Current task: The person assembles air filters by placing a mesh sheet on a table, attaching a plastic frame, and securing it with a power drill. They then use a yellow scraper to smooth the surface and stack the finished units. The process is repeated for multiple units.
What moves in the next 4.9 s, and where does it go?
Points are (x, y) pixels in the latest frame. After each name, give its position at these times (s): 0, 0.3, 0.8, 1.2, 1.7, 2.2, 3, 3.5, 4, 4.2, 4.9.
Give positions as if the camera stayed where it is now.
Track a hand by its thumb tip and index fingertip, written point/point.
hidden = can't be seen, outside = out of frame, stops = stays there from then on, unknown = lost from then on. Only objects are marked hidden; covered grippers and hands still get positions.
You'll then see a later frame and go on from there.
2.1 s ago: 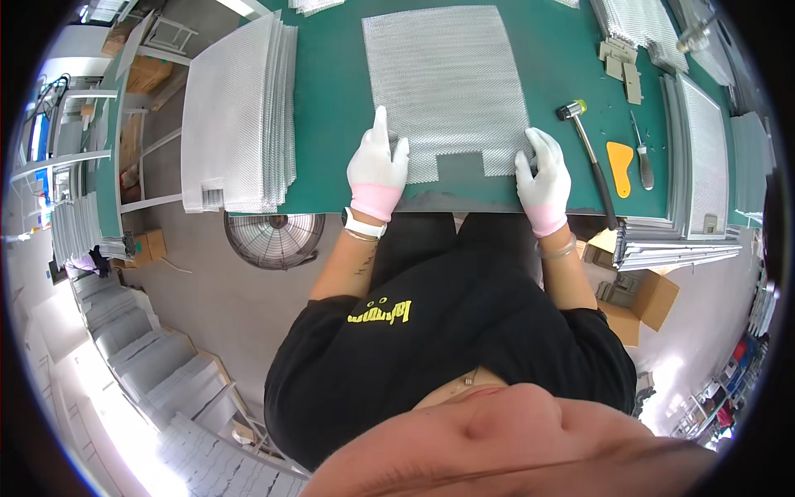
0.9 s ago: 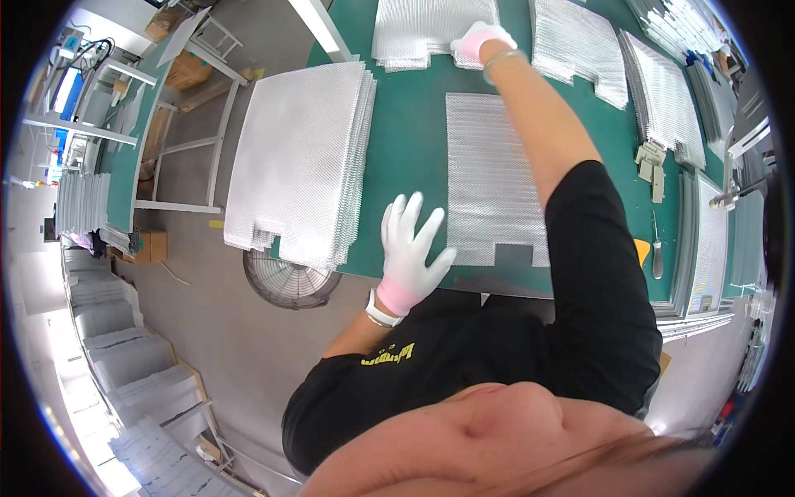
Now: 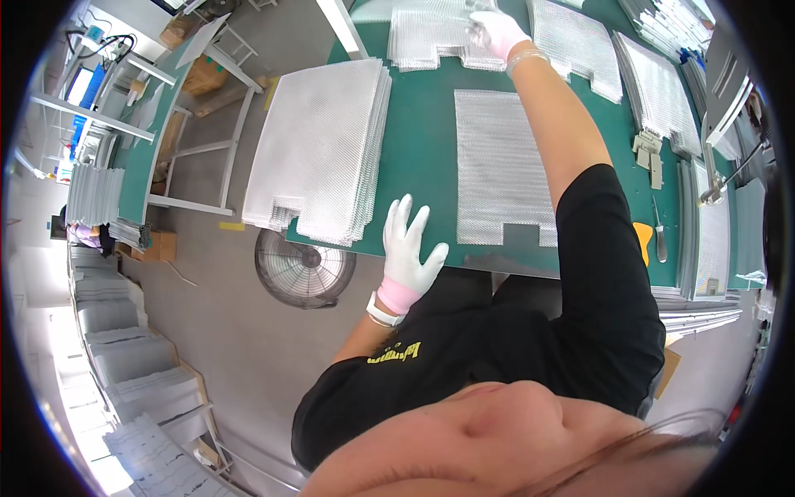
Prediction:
fine metal mesh sheet: (441, 31) (452, 30) (456, 37) (499, 44) (581, 114) (547, 168) (547, 177) (545, 189) (515, 163) stops
fine metal mesh sheet: (313, 147) (313, 147) (313, 147) (313, 147) (313, 147) (322, 162) (297, 163) stops
left hand: (442, 247)/(423, 208) (442, 246)/(431, 209) (462, 198)/(454, 170) (442, 78)/(413, 79) (413, 28)/(402, 19) (431, 158)/(431, 138) (355, 97)/(380, 88) (438, 160)/(455, 138) (478, 205)/(442, 161) (475, 204)/(443, 163) (470, 203)/(440, 162)
right hand: (468, 9)/(465, 2) (534, 32)/(522, 14) (500, 15)/(495, 0) (523, 13)/outside (634, 164)/(632, 138) (607, 235)/(608, 212) (604, 243)/(609, 221) (607, 245)/(611, 222) (571, 225)/(576, 201) (565, 223)/(572, 200) (560, 223)/(566, 203)

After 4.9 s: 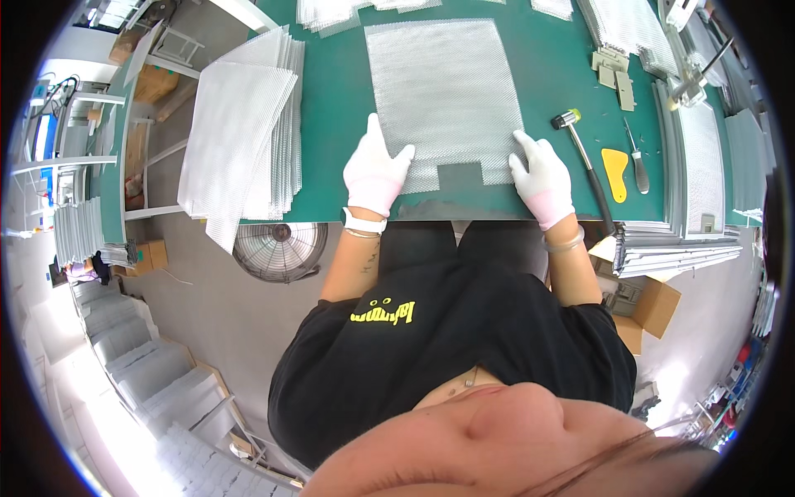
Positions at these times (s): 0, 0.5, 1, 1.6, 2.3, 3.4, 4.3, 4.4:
notched metal mesh sheet stack: (445, 102) (452, 101) (446, 98) (446, 98) (446, 98) (442, 114) stops
coarse metal mesh sheet: hidden (623, 17) (619, 16) (628, 19) (492, 53) (533, 77) (444, 107) (444, 109)
left hand: (408, 150)/(368, 114) (408, 148)/(398, 109) (400, 144)/(354, 99) (400, 166)/(361, 122) (453, 110)/(471, 95) (406, 154)/(386, 118) (415, 159)/(384, 120) (415, 159)/(383, 120)
right hand: (515, 158)/(519, 134) (605, 30)/(629, 34) (614, 29)/(627, 33) (610, 21)/(629, 26) (539, 119)/(563, 98) (601, 72)/(609, 35) (508, 154)/(516, 128) (508, 154)/(516, 127)

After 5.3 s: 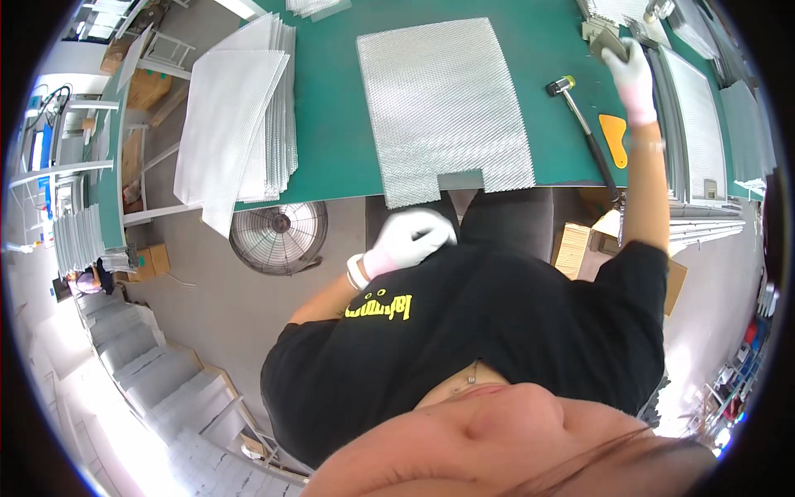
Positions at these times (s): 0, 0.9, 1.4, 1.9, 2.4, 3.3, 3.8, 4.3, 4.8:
notched metal mesh sheet stack: (445, 109) (445, 117) (448, 115) (450, 111) (448, 110) (459, 135) (467, 125) (463, 80) (463, 80)
coarse metal mesh sheet: (445, 109) (445, 117) (448, 115) (450, 111) (448, 110) (459, 135) (467, 125) (463, 80) (463, 80)
grey plastic latch: (609, 46) (466, 207) (468, 201) (461, 207) (460, 200) (502, 209) (494, 197) (457, 140) (457, 140)
aluminium frame strip: hidden hidden hidden hidden hidden hidden hidden (678, 225) (535, 224)
left hand: (441, 224)/(442, 226) (430, 197)/(441, 198) (440, 199)/(451, 197) (455, 200)/(459, 208) (445, 200)/(458, 197) (504, 188)/(513, 151) (488, 171)/(507, 149) (499, 235)/(515, 225) (505, 228)/(520, 209)
right hand: (603, 54)/(611, 44) (476, 204)/(466, 202) (475, 199)/(472, 201) (494, 190)/(484, 195) (493, 191)/(483, 197) (512, 191)/(501, 187) (486, 195)/(472, 195) (641, 222)/(640, 220) (493, 262)/(496, 257)

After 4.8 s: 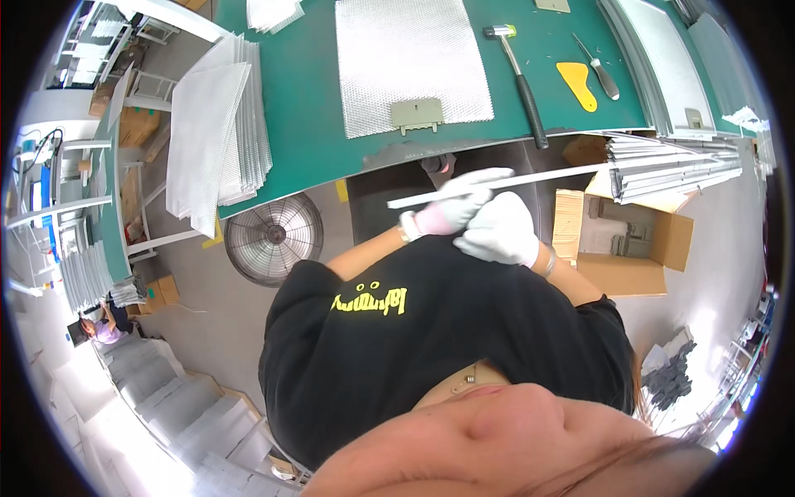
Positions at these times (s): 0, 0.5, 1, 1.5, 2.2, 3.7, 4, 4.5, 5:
notched metal mesh sheet stack: (410, 60) (410, 60) (410, 60) (410, 60) (390, 40) (404, 7) (326, 20) outside outside
coarse metal mesh sheet: (410, 60) (410, 60) (410, 60) (410, 60) (390, 40) (404, 7) (326, 20) outside outside
grey plastic latch: (416, 114) (416, 114) (416, 114) (416, 114) (397, 91) (429, 97) (375, 165) outside (411, 70)
aluminium frame strip: (509, 181) (472, 187) (494, 252) (514, 211) (502, 214) (524, 216) (506, 229) (404, 130) (420, 106)
left hand: (479, 192)/(493, 172) (265, 198)/(289, 180) (317, 178)/(361, 188) (418, 181)/(405, 156) (475, 82)/(474, 79) (334, 120)/(307, 89) (269, 202)/(263, 172) (245, 39)/(239, 42) (346, 80)/(338, 57)
right hand: (471, 227)/(474, 223) (668, 170)/(660, 155) (696, 100)/(677, 102) (492, 72)/(480, 82) (491, 130)/(487, 101) (515, 84)/(506, 79) (488, 127)/(479, 103) outside (486, 51)/(483, 33)

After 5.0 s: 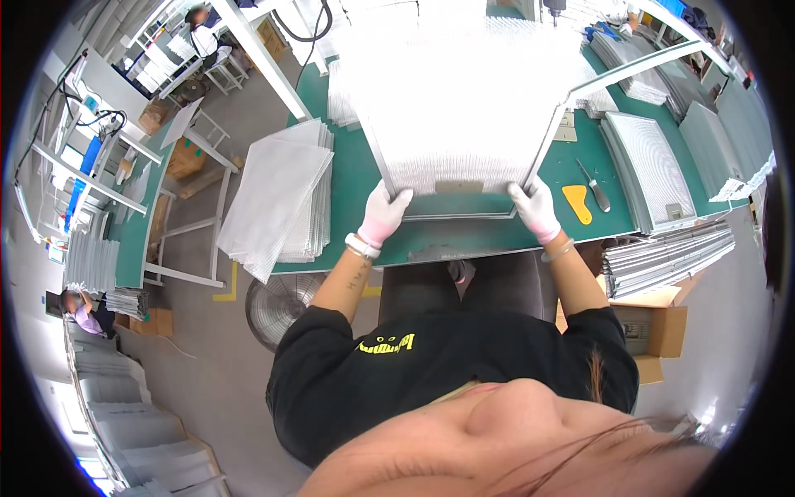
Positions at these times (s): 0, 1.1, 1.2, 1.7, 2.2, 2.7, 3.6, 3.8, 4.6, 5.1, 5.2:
notched metal mesh sheet stack: (453, 106) (467, 176) (469, 209) (467, 290) (471, 288) (467, 272) (467, 152) (463, 152) (458, 163) stops
coarse metal mesh sheet: (453, 106) (467, 176) (469, 209) hidden hidden hidden (467, 152) (463, 152) (458, 163) stops
grey plastic latch: (458, 188) (457, 209) (457, 211) (458, 220) (461, 220) (460, 211) (456, 201) (453, 202) (453, 205) (444, 205) (444, 205)
aluminium frame strip: (460, 216) (456, 210) (559, 195) (461, 215) (466, 212) (462, 207) (454, 201) (449, 203) (449, 207) (439, 208) (438, 208)
left hand: (408, 186)/(404, 166) (384, 177)/(389, 167) (390, 227)/(397, 214) (420, 258)/(436, 235) (426, 256)/(441, 235) (399, 251)/(414, 226) (381, 133)/(379, 123) (392, 134)/(386, 125) (384, 130)/(361, 108) (400, 116)/(365, 103) (397, 117)/(364, 103)
right hand: (513, 178)/(512, 163) (557, 151)/(554, 144) (561, 190)/(554, 183) (566, 329)/(566, 311) (576, 323)/(574, 304) (563, 298)/(565, 277) (564, 115)/(555, 79) (561, 118)/(539, 88) (496, 129)/(466, 103) (479, 120)/(442, 96) (474, 118)/(435, 97)

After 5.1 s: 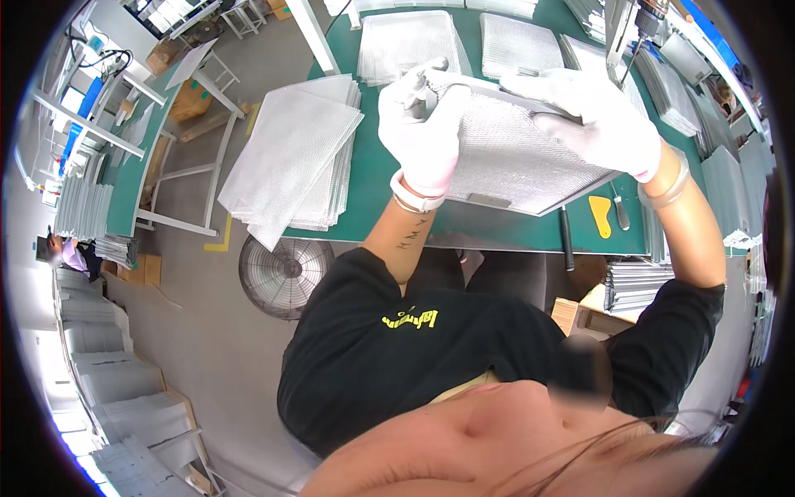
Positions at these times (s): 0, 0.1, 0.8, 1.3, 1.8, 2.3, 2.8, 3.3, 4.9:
notched metal mesh sheet stack: (512, 154) (511, 154) (504, 151) (505, 152) (528, 137) (466, 122) (467, 124) (466, 124) (472, 116)
coarse metal mesh sheet: (512, 154) (511, 154) (504, 151) (505, 152) (528, 137) (466, 122) (467, 124) (466, 124) (472, 116)
grey plastic latch: (488, 200) (488, 201) (485, 200) (488, 199) (446, 148) (409, 108) (408, 105) (409, 105) (422, 90)
aluminium frame strip: (488, 206) (488, 207) (485, 206) (488, 205) (373, 100) (465, 90) (468, 91) stops
black-handled mallet: (565, 234) (565, 234) (565, 234) (565, 234) (560, 203) (631, 198) (662, 161) (671, 159) (587, 211)
left hand: (462, 94)/(426, 72) (459, 95)/(425, 71) (436, 92)/(424, 70) (448, 99)/(439, 69) (539, 125)/(575, 107) (578, 163)/(591, 110) (578, 152)/(580, 113) (575, 152)/(564, 144) (574, 159)/(573, 158)
right hand: (549, 122)/(517, 87) (546, 120)/(512, 87) (546, 117)/(514, 88) (546, 120)/(515, 90) (562, 221)/(577, 200) (639, 245)/(636, 201) (671, 219)/(676, 172) (665, 222)/(670, 181) unknown

